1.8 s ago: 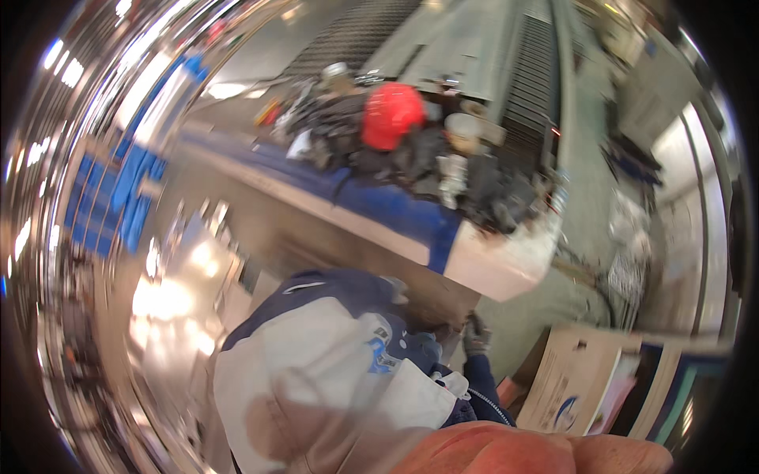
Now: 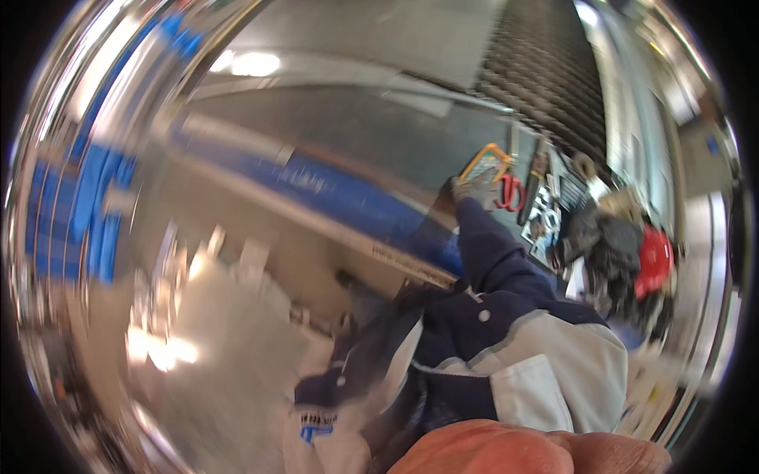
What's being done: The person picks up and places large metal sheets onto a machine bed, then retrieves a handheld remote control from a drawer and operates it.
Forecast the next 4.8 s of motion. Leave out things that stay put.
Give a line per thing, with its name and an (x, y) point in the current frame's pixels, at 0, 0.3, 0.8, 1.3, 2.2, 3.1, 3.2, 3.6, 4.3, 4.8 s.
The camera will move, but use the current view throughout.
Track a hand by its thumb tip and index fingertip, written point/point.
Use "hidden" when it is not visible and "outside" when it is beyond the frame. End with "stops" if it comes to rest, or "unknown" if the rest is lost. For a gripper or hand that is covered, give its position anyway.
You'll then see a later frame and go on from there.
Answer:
orange handheld remote control with keypad: (484, 169) (418, 156) (225, 120) (232, 101) (223, 82) (226, 84) (227, 85) (228, 80) (223, 75) (220, 91)
left hand: (353, 313)/(352, 312) (284, 249)/(290, 249) (245, 144)/(254, 132) (238, 124)/(247, 113) (253, 122)/(267, 112) (254, 123)/(267, 111) (254, 124)/(268, 112) (249, 119)/(264, 106) (253, 117)/(262, 104) (252, 133)/(263, 117)
right hand: (464, 187)/(500, 173) (413, 183)/(453, 164) (265, 159)/(277, 138) (255, 124)/(263, 123) (257, 120)/(264, 125) (262, 123)/(267, 127) (262, 123)/(268, 127) (259, 116)/(268, 117) (251, 115)/(256, 117) (258, 134)/(263, 134)

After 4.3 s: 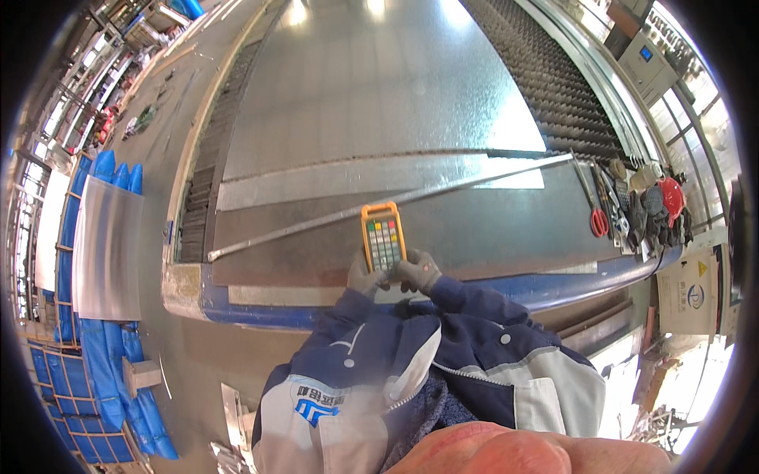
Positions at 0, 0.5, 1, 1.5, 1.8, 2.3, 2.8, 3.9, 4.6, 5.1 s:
orange handheld remote control with keypad: (384, 239) (385, 259) (386, 259) (385, 256) (387, 257) (386, 260) (385, 260) (386, 259) (386, 260) (354, 276)
left hand: (389, 267)/(380, 245) (388, 284)/(380, 258) (388, 285)/(382, 258) (392, 280)/(381, 252) (392, 283)/(383, 254) (385, 287)/(378, 258) (387, 288)/(380, 258) (387, 288)/(379, 259) (386, 288)/(378, 258) (349, 302)/(349, 276)
right hand: (396, 268)/(391, 265) (399, 282)/(392, 277) (399, 282)/(392, 278) (400, 283)/(393, 279) (400, 282)/(392, 278) (398, 282)/(391, 278) (398, 286)/(391, 280) (399, 287)/(392, 281) (399, 286)/(392, 280) (361, 299)/(359, 292)

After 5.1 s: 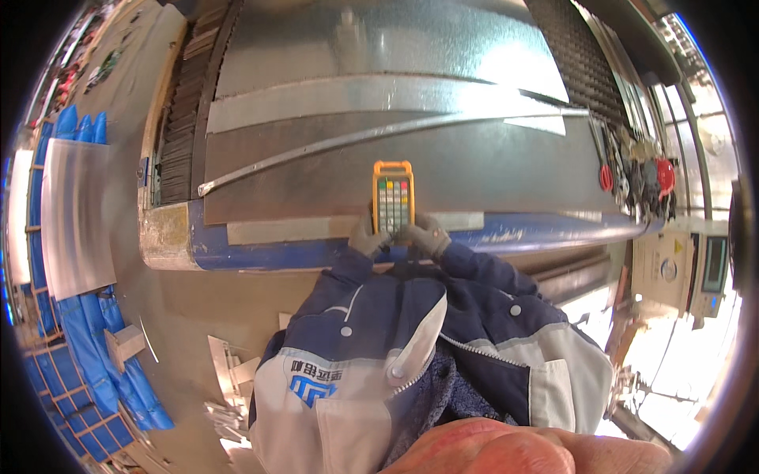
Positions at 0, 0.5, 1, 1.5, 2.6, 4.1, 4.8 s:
orange handheld remote control with keypad: (394, 201) (333, 195) (323, 175) (316, 152) (309, 164) (318, 166) (317, 161)
left hand: (389, 232)/(386, 202) (331, 234)/(321, 192) (326, 214)/(316, 176) (317, 180)/(306, 161) (306, 184)/(304, 174) (311, 190)/(313, 174) (320, 191)/(314, 177)
right hand: (405, 227)/(397, 219) (343, 185)/(342, 179) (330, 163)/(328, 158) (340, 180)/(335, 168) (330, 187)/(325, 181) (332, 185)/(331, 186) (327, 188)/(325, 187)

